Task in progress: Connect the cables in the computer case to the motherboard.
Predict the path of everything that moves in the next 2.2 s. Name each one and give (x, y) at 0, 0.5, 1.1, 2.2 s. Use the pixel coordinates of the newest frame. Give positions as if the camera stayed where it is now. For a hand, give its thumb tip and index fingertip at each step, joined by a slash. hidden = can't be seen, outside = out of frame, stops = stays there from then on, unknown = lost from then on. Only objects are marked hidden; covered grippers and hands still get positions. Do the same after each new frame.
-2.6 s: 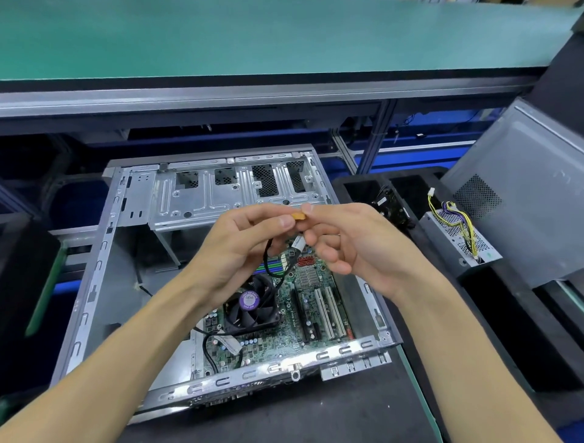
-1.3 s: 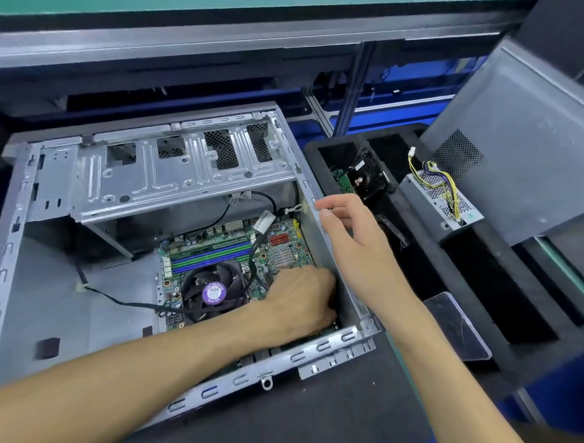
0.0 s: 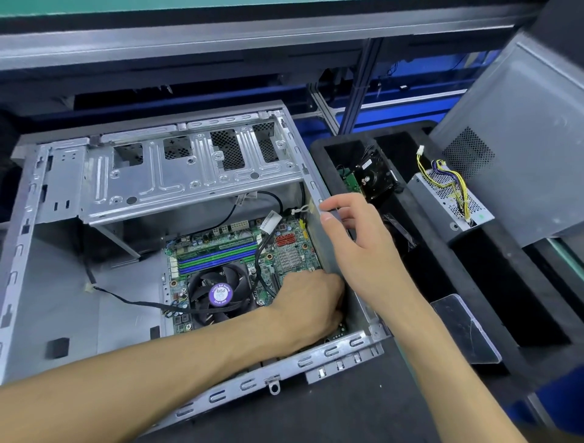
thick black cable with orange connector: (258, 270) (301, 310) (297, 311) (297, 311)
long thin black cable: (190, 311) (190, 311) (212, 308) (174, 342)
left hand: (335, 308)/(332, 304) (310, 314)/(322, 292) (197, 328)/(187, 323) (153, 330)/(140, 344)
right hand: (325, 216)/(321, 207) (327, 216)/(323, 209) (236, 301)/(238, 280) (249, 296)/(256, 302)

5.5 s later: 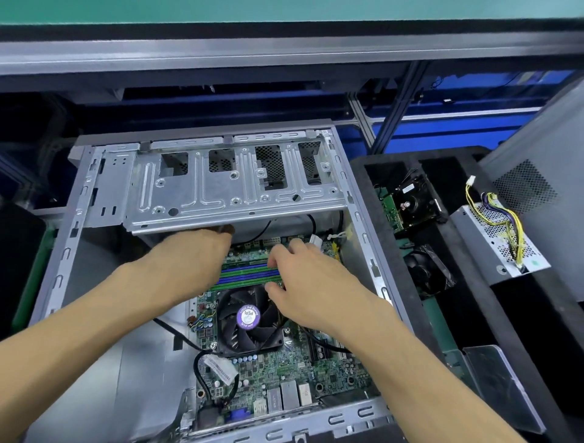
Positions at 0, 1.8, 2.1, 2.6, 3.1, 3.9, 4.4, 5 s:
thick black cable with orange connector: (321, 343) (285, 297) (284, 310) (283, 312) (280, 310) (283, 282) (278, 288) (279, 290)
left hand: (215, 250)/(227, 240) (323, 228)/(330, 217) (320, 245)/(327, 237) (332, 241)/(328, 239) (331, 240)/(334, 234) (366, 335)/(351, 325) (365, 349)/(353, 338) (354, 334)/(363, 334)
right hand: (265, 279)/(272, 260) (365, 213)/(355, 210) (363, 214)/(356, 209) (363, 214)/(355, 208) (363, 214)/(355, 210) (364, 214)/(357, 210) (365, 213)/(357, 210) (361, 220)/(360, 210)

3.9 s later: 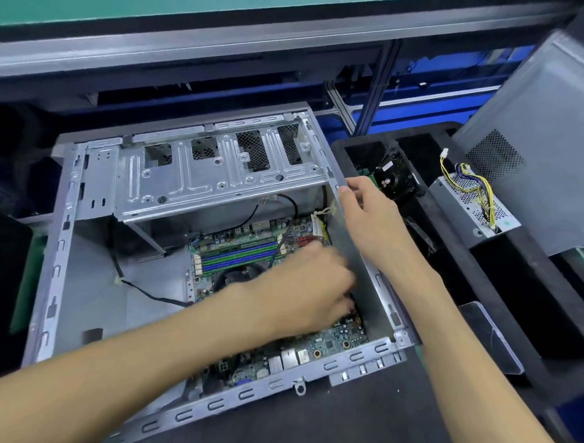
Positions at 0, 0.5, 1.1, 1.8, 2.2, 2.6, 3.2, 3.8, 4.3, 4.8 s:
thick black cable with orange connector: (274, 258) (270, 268) stops
long thin black cable: (185, 304) (185, 304) (185, 304) (185, 304) (185, 304) (185, 304) (185, 304) (185, 304) (217, 294) (216, 297)
short looped black cable with white tag: hidden hidden hidden (230, 348) (222, 343) (230, 347) (228, 344) (226, 348) (215, 344) (215, 344)
left hand: (354, 295)/(340, 290) (356, 313)/(344, 306) (343, 298)/(352, 299) (205, 379)/(230, 362) (202, 361)/(206, 358) (219, 360)/(199, 362) (231, 370)/(216, 386) (227, 371)/(213, 385) (210, 295)/(215, 295) (226, 301)/(227, 289)
right hand: (343, 186)/(337, 185) (344, 185)/(337, 185) (341, 191)/(339, 184) (265, 333)/(249, 342) (248, 333)/(245, 343) (248, 339)/(254, 347) (245, 344)/(262, 343) (237, 356)/(251, 365) (251, 286)/(245, 284) (252, 289)/(243, 289)

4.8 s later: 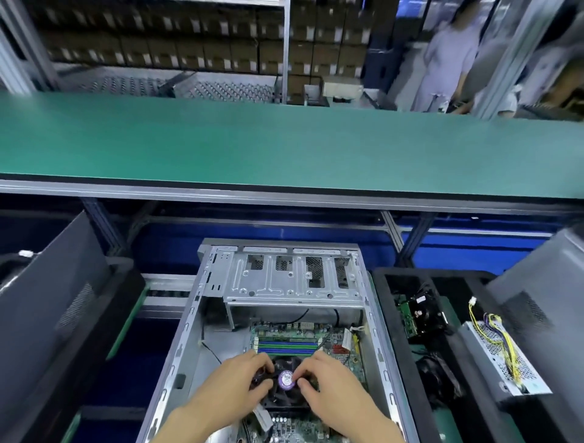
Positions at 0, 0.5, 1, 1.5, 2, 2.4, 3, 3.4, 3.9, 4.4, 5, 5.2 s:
long thin black cable: (270, 375) (272, 373) (272, 373) (274, 370) (214, 355) (217, 353) (217, 352) (280, 359) stops
left hand: (275, 380)/(277, 371) (278, 379)/(277, 370) (278, 378)/(278, 365) (280, 375)/(280, 361) (280, 388)/(284, 378) (287, 391)/(283, 377) (289, 373)/(284, 369) (282, 366)/(285, 356) (282, 357)/(286, 347) (274, 358)/(287, 349) (276, 358)/(285, 352) (271, 362)/(276, 357)
right hand: (296, 376)/(289, 374) (294, 374)/(288, 375) (294, 372)/(288, 373) (296, 371)/(289, 369) (288, 385)/(288, 374) (293, 394)/(290, 384) (294, 384)/(294, 384) (292, 383)/(289, 370) (303, 361)/(301, 344) (304, 357)/(300, 350) stops

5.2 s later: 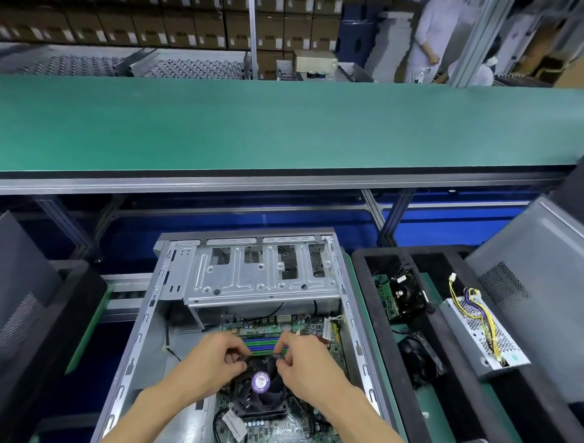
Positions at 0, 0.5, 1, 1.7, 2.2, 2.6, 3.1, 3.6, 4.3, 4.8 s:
thick black cable with orange connector: (305, 410) (305, 410) (305, 410) (305, 410) (303, 408) (302, 407) (294, 401) (291, 393) (302, 404) (287, 377)
long thin black cable: (254, 356) (252, 356) (225, 394) stops
left hand: (244, 365)/(249, 360) (243, 366)/(239, 365) (214, 353)/(216, 333) (216, 327)/(220, 326) (217, 331)/(222, 328) (246, 324)/(242, 325) (265, 319)/(267, 308) (263, 316)/(259, 309) (335, 367)/(320, 342) (303, 308)/(312, 307)
right hand: (281, 356)/(274, 351) (280, 356)/(275, 351) (269, 343)/(266, 330) (243, 326)/(249, 328) (257, 331)/(249, 328) (285, 349)/(288, 333) (290, 342)/(292, 334) (294, 342)/(291, 331) (335, 296)/(340, 269) (339, 300)/(349, 270)

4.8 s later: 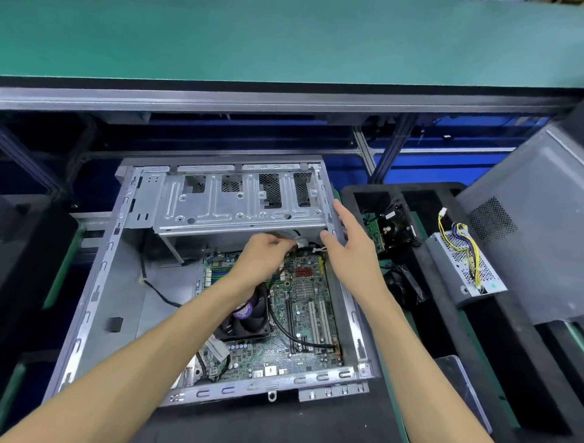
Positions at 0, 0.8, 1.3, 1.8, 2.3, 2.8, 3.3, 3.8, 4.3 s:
left hand: (286, 240)/(296, 239) (304, 246)/(305, 251) (316, 252)/(312, 252) (315, 255)/(315, 257) (312, 257)/(315, 254) (308, 251)/(311, 247) (318, 249)/(314, 248) (317, 251)/(314, 247) (319, 246)/(314, 255)

